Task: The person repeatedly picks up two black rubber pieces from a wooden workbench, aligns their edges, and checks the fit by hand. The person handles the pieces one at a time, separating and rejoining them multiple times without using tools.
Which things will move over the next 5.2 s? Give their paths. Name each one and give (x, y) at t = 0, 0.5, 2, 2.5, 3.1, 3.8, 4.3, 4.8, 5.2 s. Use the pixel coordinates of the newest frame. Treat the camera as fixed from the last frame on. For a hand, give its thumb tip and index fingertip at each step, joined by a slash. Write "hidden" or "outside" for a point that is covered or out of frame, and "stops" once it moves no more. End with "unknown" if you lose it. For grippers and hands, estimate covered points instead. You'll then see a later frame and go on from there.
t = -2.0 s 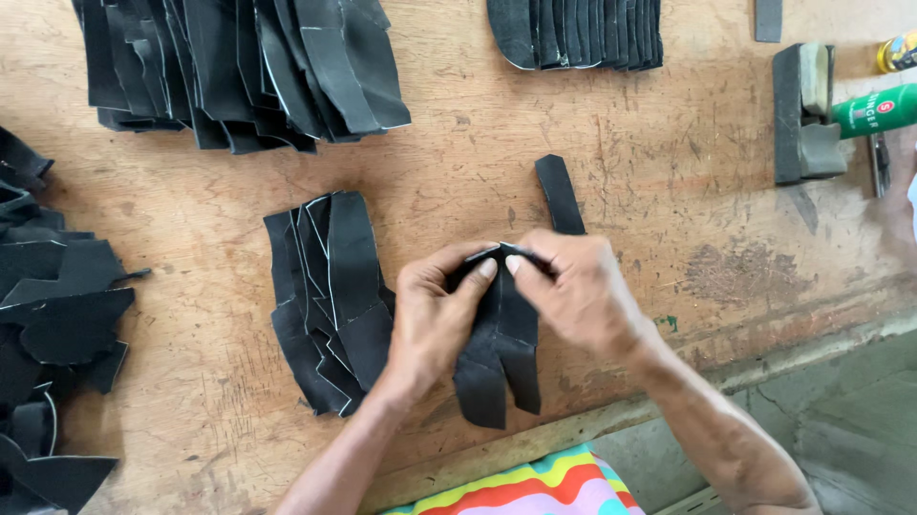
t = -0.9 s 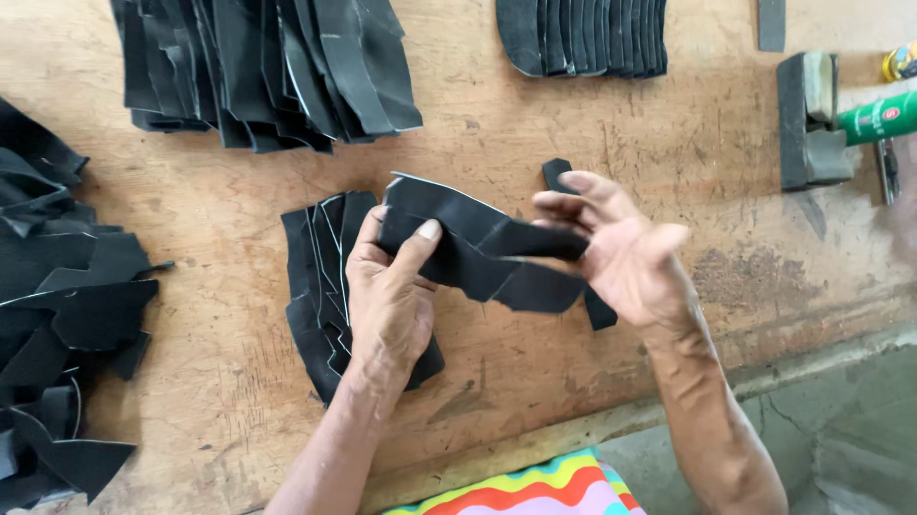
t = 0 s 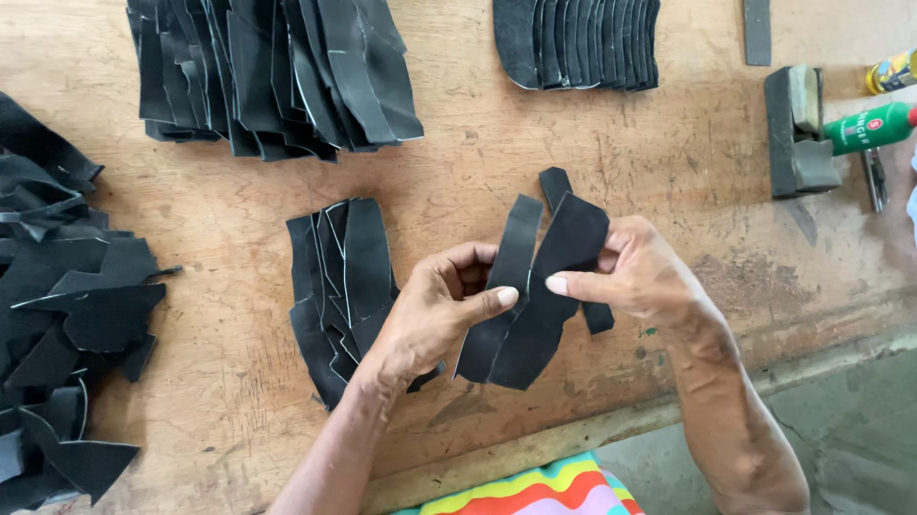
joined black rubber panel: (530, 298) (528, 297) (522, 297) (518, 295) (519, 293) (519, 292) (517, 298) stops
left hand: (516, 298)/(522, 267) (516, 287)/(512, 264) (515, 293)/(514, 259) (501, 276)/(501, 253) (501, 273)/(501, 248) (507, 278)/(504, 251) (500, 276)/(505, 253) (501, 278)/(500, 241) (498, 271)/(503, 245)
right hand: (556, 287)/(550, 267) (542, 283)/(542, 267) (532, 292)/(532, 281) (529, 286)/(521, 267) (531, 279)/(521, 260) (527, 284)/(520, 277) (533, 277)/(521, 256) (524, 280)/(515, 266) (528, 279)/(513, 261)

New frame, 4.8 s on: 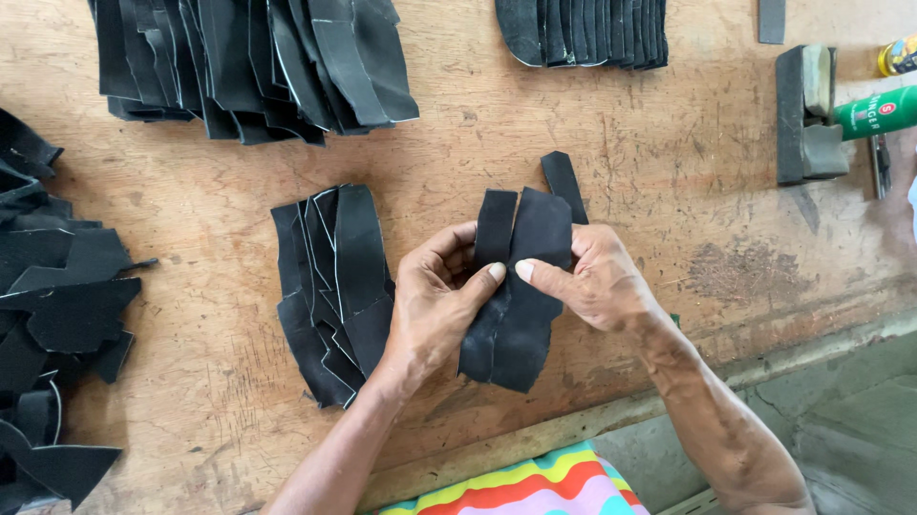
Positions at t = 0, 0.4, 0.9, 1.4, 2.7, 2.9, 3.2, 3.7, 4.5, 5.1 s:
joined black rubber panel: (513, 292) (513, 286) (508, 298) (512, 290) (519, 302) (523, 296) (519, 296) (522, 301) (515, 307) (516, 315)

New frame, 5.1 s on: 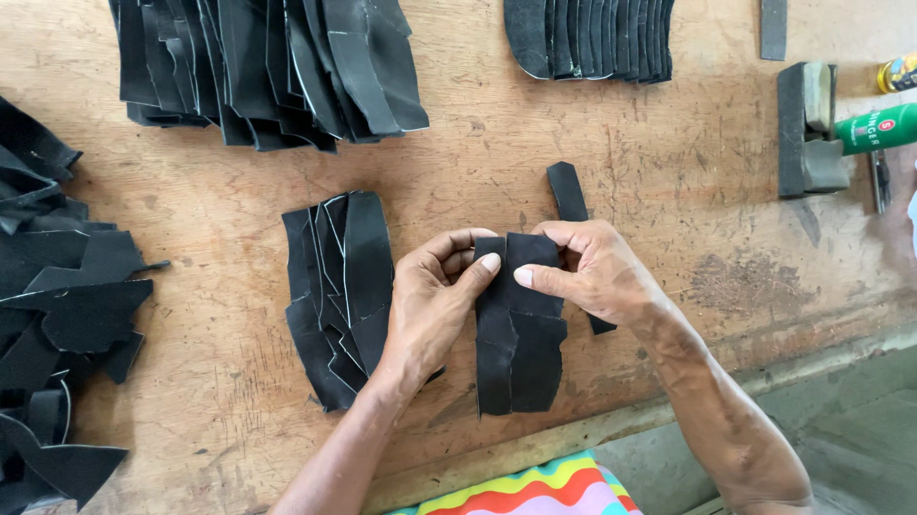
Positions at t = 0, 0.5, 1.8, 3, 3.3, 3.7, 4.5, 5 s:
left hand: (496, 260)/(497, 235) (495, 271)/(498, 242) (492, 260)/(487, 234) (499, 264)/(484, 231) (491, 257)/(480, 227) (485, 255)/(472, 227) (486, 253)/(466, 225) (490, 257)/(476, 228)

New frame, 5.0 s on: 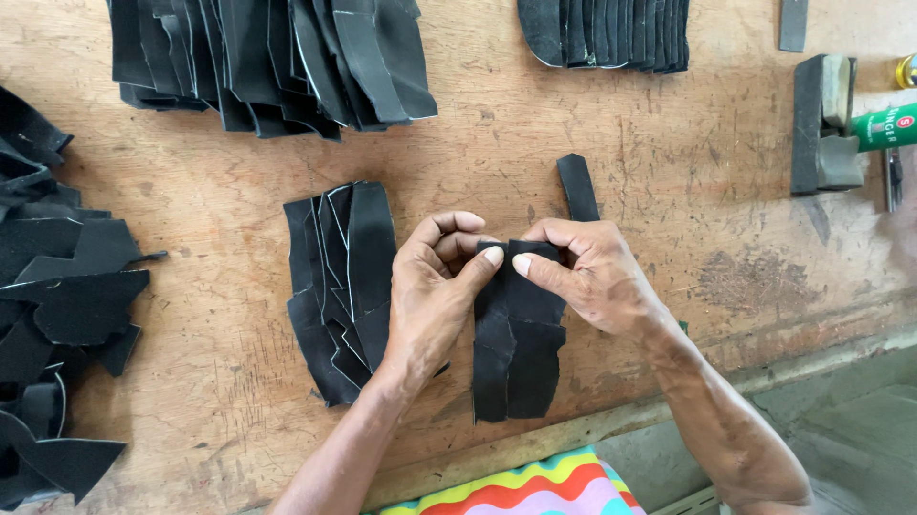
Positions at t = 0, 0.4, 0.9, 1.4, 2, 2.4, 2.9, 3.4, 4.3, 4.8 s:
joined black rubber panel: (517, 328) (522, 332) (527, 337) (529, 314) (520, 320) (530, 323) (505, 301) (490, 276) outside (426, 10)
wide tapered black rubber piece: (371, 279) (371, 279) (371, 279) (371, 279) (371, 279) (371, 279) (371, 279) (371, 279) (371, 279) (396, 291)
left hand: (496, 254)/(482, 224) (500, 260)/(493, 227) (497, 262)/(497, 224) (510, 267)/(512, 237) (508, 263)/(514, 250) (517, 257)/(514, 247) (471, 221)/(477, 241) (430, 190)/(452, 172) (268, 183)/(317, 152) (315, 174)/(316, 153)
right hand: (518, 264)/(518, 262) (519, 258)/(521, 263) (515, 255)/(526, 261) (540, 246)/(531, 245) (532, 267)/(526, 259) (533, 273)/(524, 260) (526, 316)/(516, 271) (527, 279)/(522, 244) (382, 4)/outside (387, 271)/(394, 184)

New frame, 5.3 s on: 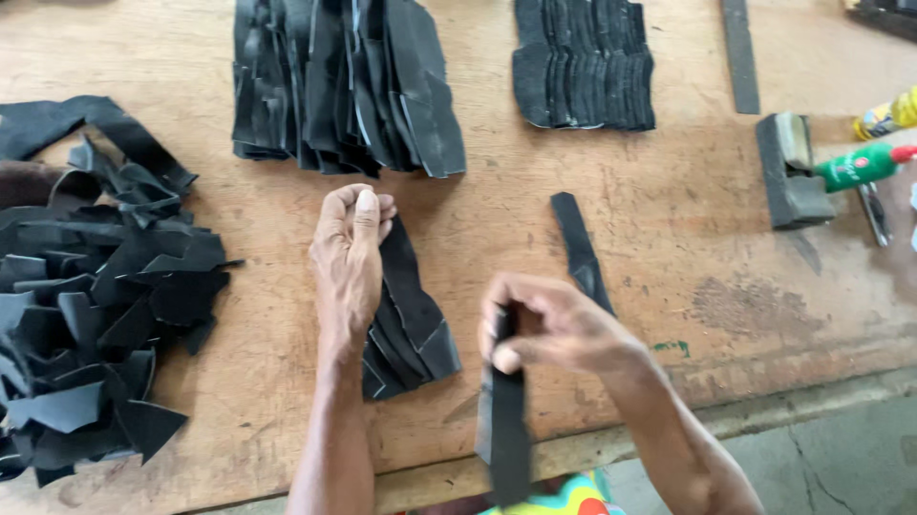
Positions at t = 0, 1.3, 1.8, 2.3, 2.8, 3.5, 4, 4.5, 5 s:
wide tapered black rubber piece: (506, 408) (512, 260) (514, 253) (513, 248) (516, 251) (517, 254) (512, 258) (517, 275) (518, 273)
narrow black rubber strip: (583, 267) (587, 259) (569, 256) (555, 259) (554, 263) (552, 266) (549, 270) (555, 274) (554, 276)
left hand: (363, 194)/(374, 188) (504, 252)/(511, 221) (514, 258)/(516, 234) (517, 251)/(513, 228) (519, 257)/(515, 232) (521, 260)/(517, 237) (522, 260)/(520, 234) (526, 271)/(522, 238) (531, 273)/(527, 232)
right hand: (500, 364)/(498, 335) (584, 258)/(583, 241) (564, 266)/(561, 243) (553, 262)/(547, 245) (547, 261)/(544, 247) (546, 262)/(542, 247) (552, 261)/(541, 253) (546, 274)/(535, 261) (542, 277)/(533, 266)

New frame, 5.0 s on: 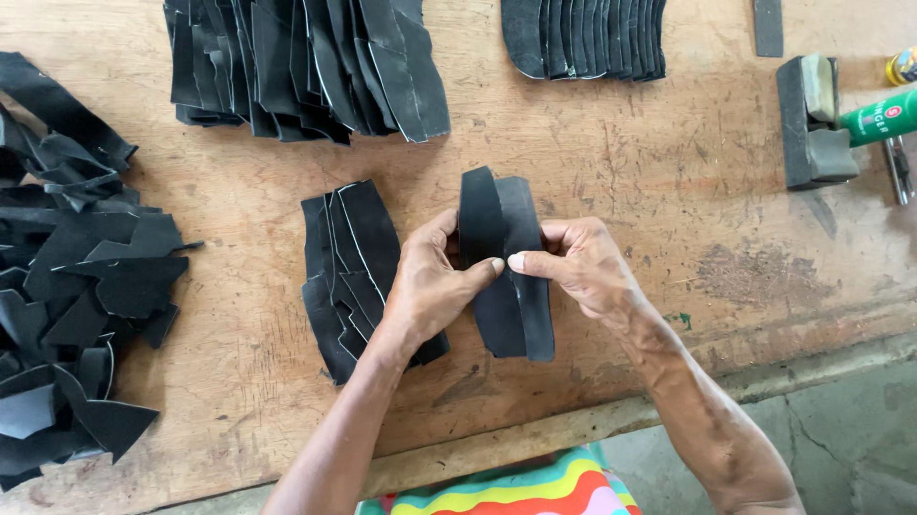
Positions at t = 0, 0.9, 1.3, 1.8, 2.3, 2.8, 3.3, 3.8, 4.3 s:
wide tapered black rubber piece: (489, 263) (482, 242) (475, 241) (465, 238) (474, 237) (480, 247) (476, 244) (479, 234) (481, 254)
narrow black rubber strip: (527, 269) (517, 241) (511, 238) (502, 234) (511, 232) (518, 246) (515, 244) (518, 232) (521, 255)
left hand: (503, 264)/(498, 217) (478, 224)/(480, 196) (470, 228)/(471, 205) (471, 218)/(474, 186) (474, 226)/(470, 190) (485, 233)/(482, 200) (479, 226)/(479, 196) (481, 224)/(481, 196) (490, 238)/(487, 216)
right hand: (517, 265)/(508, 252) (537, 233)/(532, 225) (570, 270)/(572, 272) (652, 354)/(645, 348) (651, 364)/(641, 348) (660, 408)/(646, 374) (608, 322)/(587, 281) (592, 303)/(567, 255) (519, 254)/(512, 248)

